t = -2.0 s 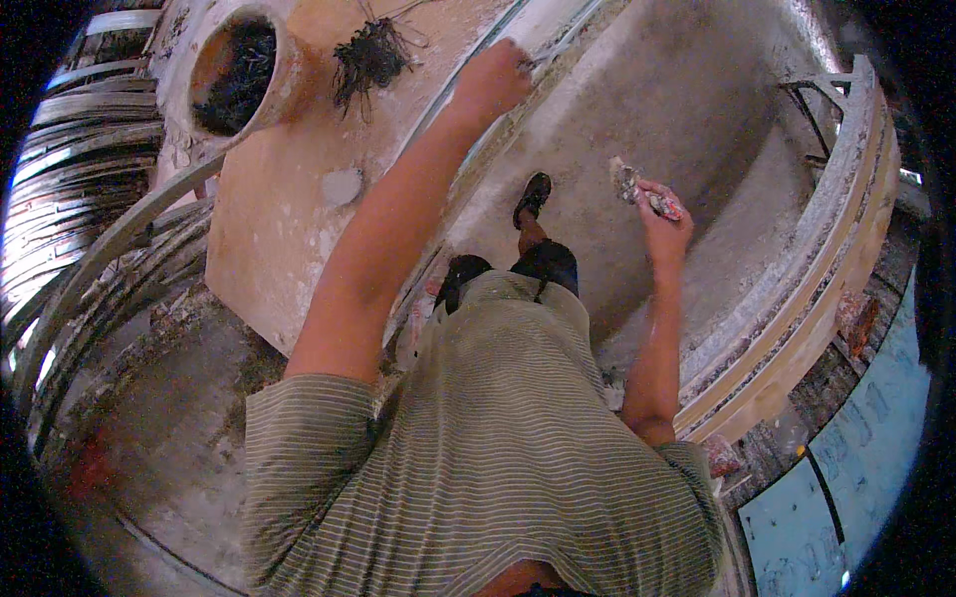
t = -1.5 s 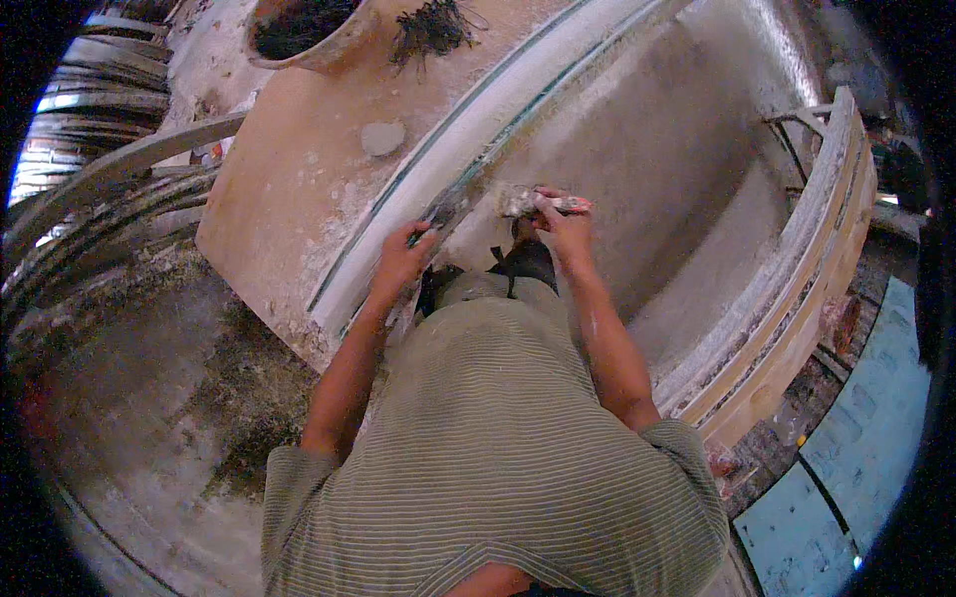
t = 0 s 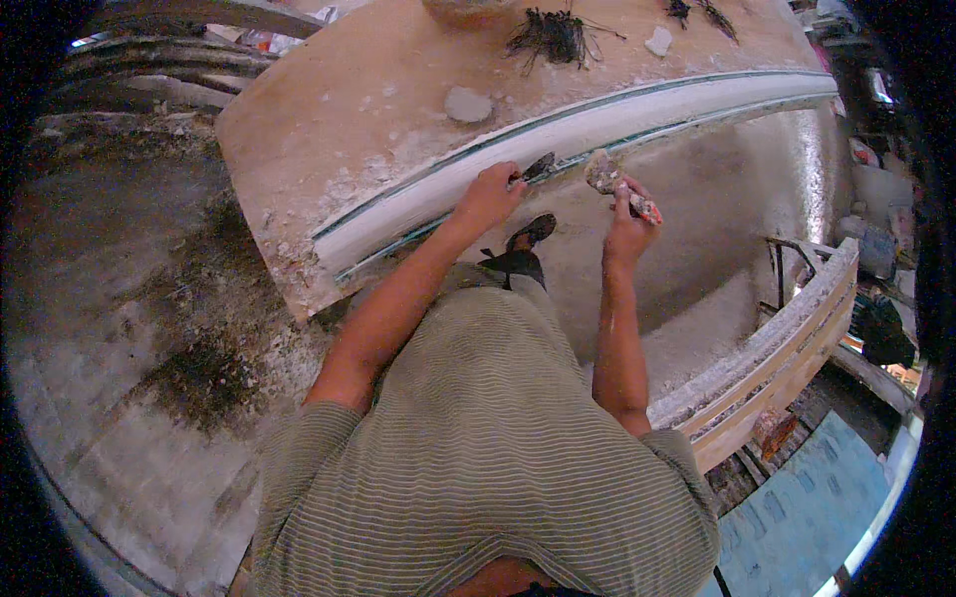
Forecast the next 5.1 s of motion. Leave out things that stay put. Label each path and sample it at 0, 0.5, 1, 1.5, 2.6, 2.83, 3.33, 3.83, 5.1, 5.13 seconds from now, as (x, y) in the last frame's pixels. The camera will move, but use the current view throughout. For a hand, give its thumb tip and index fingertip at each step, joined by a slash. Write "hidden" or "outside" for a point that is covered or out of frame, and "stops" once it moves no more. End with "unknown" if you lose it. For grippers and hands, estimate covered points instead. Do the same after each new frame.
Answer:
metal putty scraper: (533, 170) (474, 191) (498, 180) (558, 111) (404, 170) (422, 198) (488, 198) (581, 156) (604, 117) (607, 112)
plaster-covered paintbrush with red handle: (618, 185) (635, 235) (598, 242) (636, 153) (502, 199) (646, 147) (580, 146) (760, 151) (665, 117) (663, 114)
left hand: (518, 187)/(509, 174) (463, 206)/(457, 199) (490, 190)/(484, 181) (548, 125)/(537, 127) (410, 191)/(407, 191) (428, 223)/(419, 220) (476, 210)/(467, 203) (566, 170)/(557, 163) (586, 128)/(591, 114) (592, 126)/(600, 112)
right hand: (622, 187)/(624, 180) (639, 232)/(641, 226) (593, 239)/(595, 232) (637, 147)/(636, 146) (526, 198)/(505, 188) (651, 153)/(638, 145) (586, 144)/(579, 137) (764, 151)/(764, 152) (683, 107)/(681, 103) (672, 111)/(670, 109)

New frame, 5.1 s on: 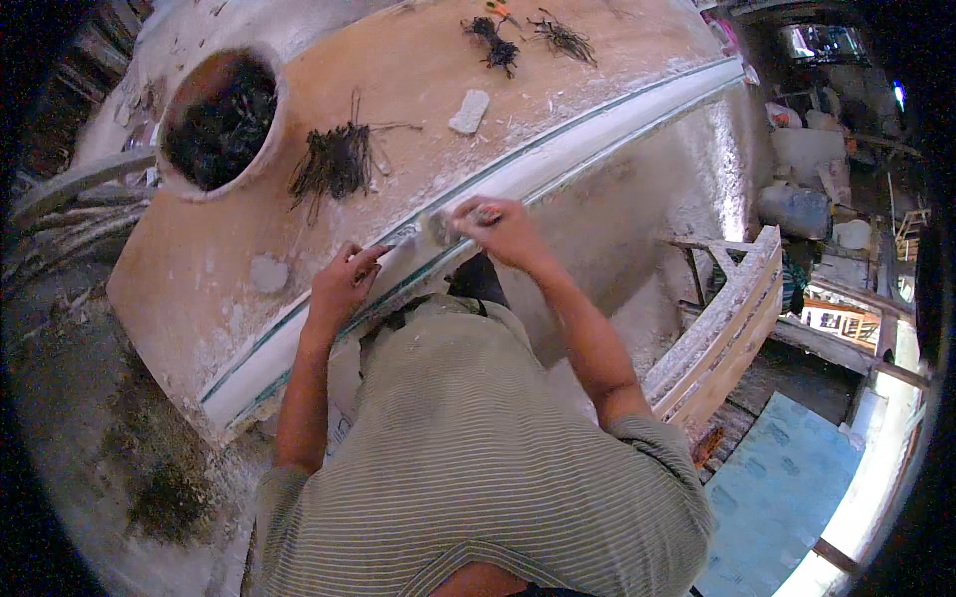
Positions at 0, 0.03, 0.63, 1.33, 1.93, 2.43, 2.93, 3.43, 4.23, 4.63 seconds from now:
metal putty scraper: (390, 245) (394, 237) (574, 129) (507, 171) (455, 168) (473, 188) (415, 184) (427, 198) (428, 201) (447, 203)
plaster-covered paintbrush with red handle: (460, 222) (460, 217) (689, 151) (642, 177) (505, 193) (519, 160) (498, 201) (569, 175) (564, 195) (512, 224)
left hand: (371, 267)/(375, 248) (378, 261)/(385, 241) (558, 143)/(567, 132) (500, 186)/(499, 173) (445, 193)/(446, 171) (456, 218)/(460, 199) (407, 212)/(403, 191) (416, 225)/(413, 205) (416, 228)/(413, 210) (435, 227)/(433, 209)
right hand: (482, 202)/(483, 194) (470, 210)/(471, 204) (694, 149)/(693, 149) (647, 177)/(646, 175) (502, 195)/(502, 187) (518, 163)/(519, 154) (505, 203)/(505, 196) (566, 180)/(568, 173) (568, 208)/(565, 197) (510, 231)/(506, 223)

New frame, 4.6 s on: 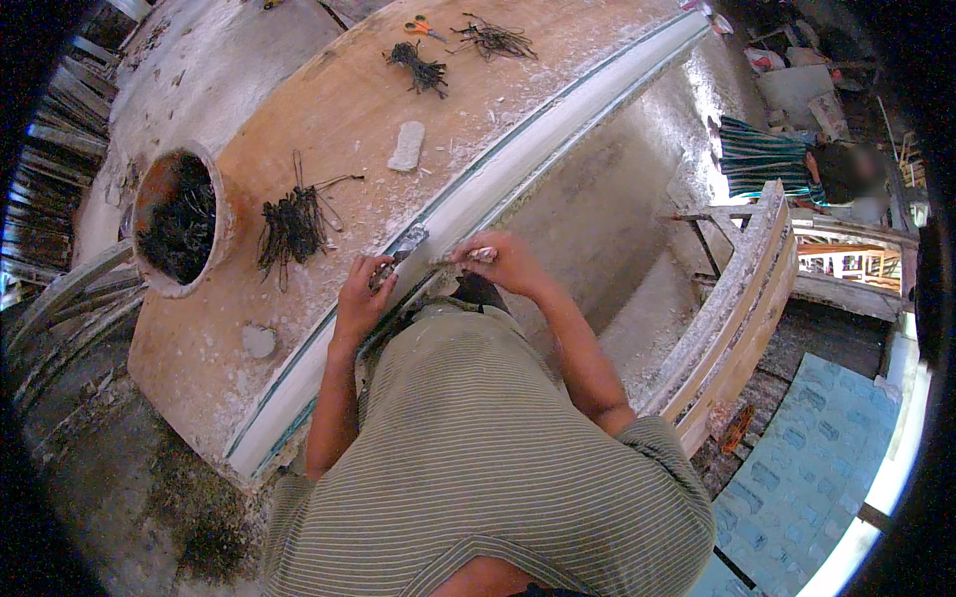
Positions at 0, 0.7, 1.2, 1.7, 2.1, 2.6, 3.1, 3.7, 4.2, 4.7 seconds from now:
metal putty scraper: (400, 251) (403, 252) (403, 254) (404, 252) (406, 251) (408, 250) (408, 250) (409, 252) (402, 255) (360, 265)
plaster-covered paintbrush with red handle: (468, 258) (469, 246) (469, 245) (468, 242) (467, 240) (467, 242) (469, 242) (473, 239) (478, 250) (466, 208)
left hand: (394, 277)/(388, 260) (393, 280)/(388, 263) (394, 281)/(389, 264) (395, 280)/(389, 264) (394, 278)/(389, 261) (396, 279)/(391, 261) (396, 277)/(392, 262) (396, 278)/(392, 261) (392, 282)/(387, 267) (358, 289)/(351, 274)
right hand: (467, 266)/(460, 258) (467, 255)/(467, 244) (464, 254)/(466, 244) (462, 251)/(464, 243) (459, 249)/(461, 243) (459, 250)/(457, 244) (459, 250)/(458, 244) (463, 244)/(463, 237) (475, 251)/(463, 244) (476, 216)/(460, 211)

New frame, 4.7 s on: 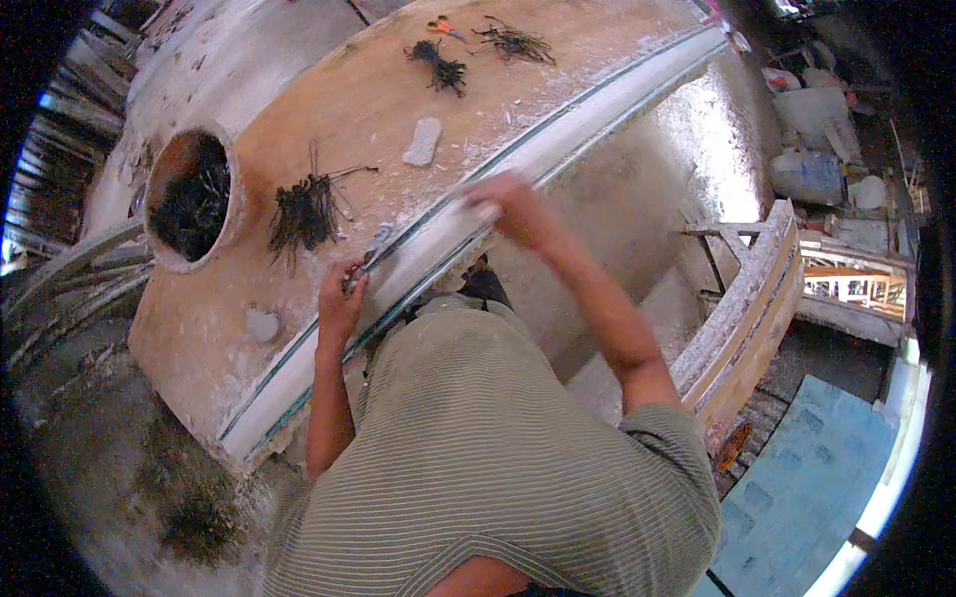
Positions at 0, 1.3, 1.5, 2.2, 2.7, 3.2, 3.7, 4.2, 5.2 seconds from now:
metal putty scraper: (369, 255) (375, 243) (386, 232) (408, 245) (308, 339) (325, 378) (402, 301) (456, 246) (424, 266)
plaster-covered paintbrush with red handle: (478, 206) (449, 288) (562, 189) (632, 128) (443, 276) (575, 215) (579, 261) (631, 290) (661, 278)
left hand: (365, 279)/(359, 263) (371, 270)/(363, 257) (383, 262)/(376, 249) (412, 270)/(400, 256) (320, 344)/(308, 336) (317, 400)/(313, 386) (386, 326)/(389, 310) (438, 265)/(438, 252) (410, 291)/(412, 275)
right hand: (487, 215)/(472, 208) (457, 290)/(447, 287) (559, 193)/(554, 191) (633, 130)/(621, 126) (437, 280)/(424, 274) (568, 224)/(566, 211) (577, 267)/(578, 258) (626, 290)/(631, 285) (658, 280)/(662, 276)

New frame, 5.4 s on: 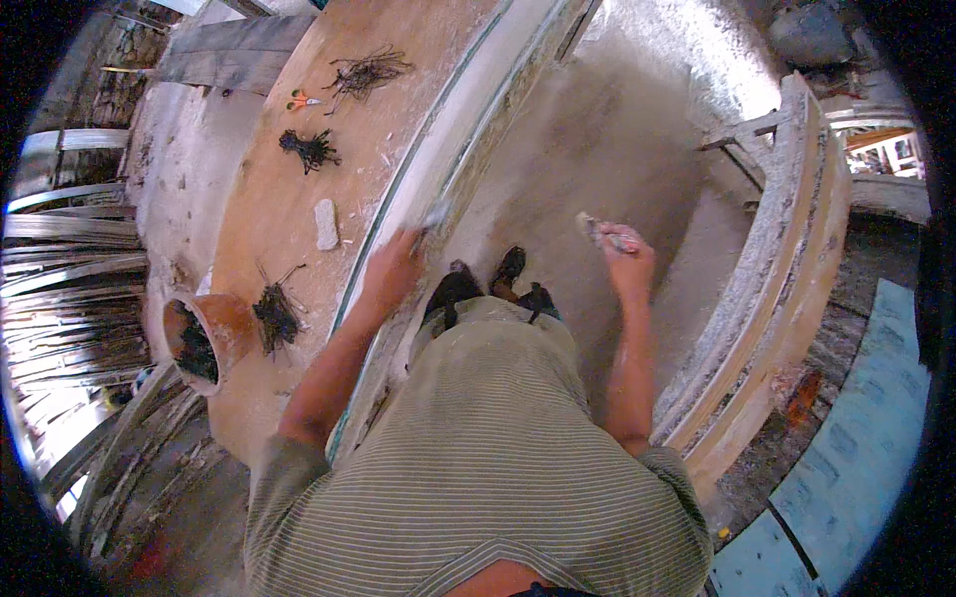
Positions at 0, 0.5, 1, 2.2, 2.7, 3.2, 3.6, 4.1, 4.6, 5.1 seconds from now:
metal putty scraper: (430, 222) (453, 183) (525, 44) (349, 278) (364, 243) (472, 144) (492, 92) outside outside outside
plaster-covered paintbrush with red handle: (605, 234) (599, 225) (593, 117) (396, 177) (538, 37) (585, 13) (688, 46) (660, 37) (698, 17) (701, 1)
left hand: (422, 248)/(420, 232) (440, 215)/(437, 200) (526, 55)/(515, 53) (367, 297)/(359, 293) (376, 261)/(369, 254) (463, 165)/(457, 153) (498, 96)/(491, 91) outside outside outside
right hand: (602, 239)/(604, 231) (597, 228)/(601, 221) (589, 122)/(589, 115) (406, 184)/(391, 188) (543, 39)/(526, 35) (588, 19)/(581, 14) (685, 41)/(688, 44) (660, 36)/(660, 35) (697, 18)/(697, 17) (696, 1)/(696, 0)

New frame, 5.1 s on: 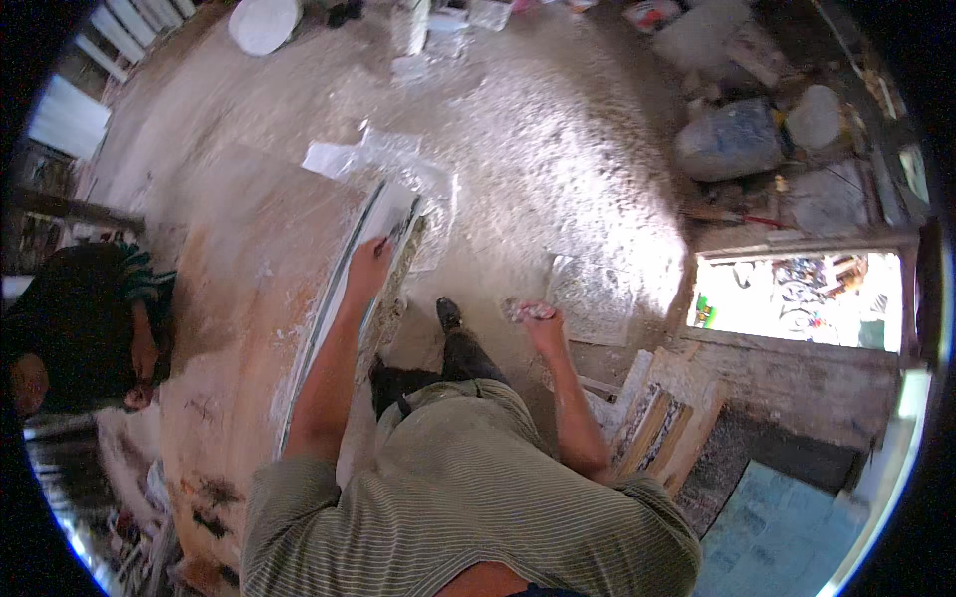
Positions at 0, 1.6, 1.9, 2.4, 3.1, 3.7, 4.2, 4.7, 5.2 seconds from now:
metal putty scraper: (391, 234) (307, 505) (316, 447) (317, 443) (337, 362) (272, 527) (288, 464) (278, 466) (275, 483)
plaster-covered paintbrush with red handle: (526, 310) (408, 445) (389, 463) (476, 436) (516, 424) (350, 463) (376, 474) (414, 471) (414, 454)
left hand: (390, 244)/(385, 240) (311, 519)/(307, 511) (321, 464)/(315, 457) (320, 457)/(314, 451) (342, 387)/(334, 380) (279, 539)/(275, 534) (293, 480)/(288, 471) (281, 481)/(273, 471) (283, 496)/(272, 487)
right hand: (518, 314)/(519, 309) (406, 447)/(405, 440) (393, 465)/(392, 461) (474, 438)/(474, 432) (514, 425)/(517, 418) (354, 466)/(351, 461) (379, 477)/(376, 470) (413, 474)/(413, 468) (415, 457)/(414, 451)

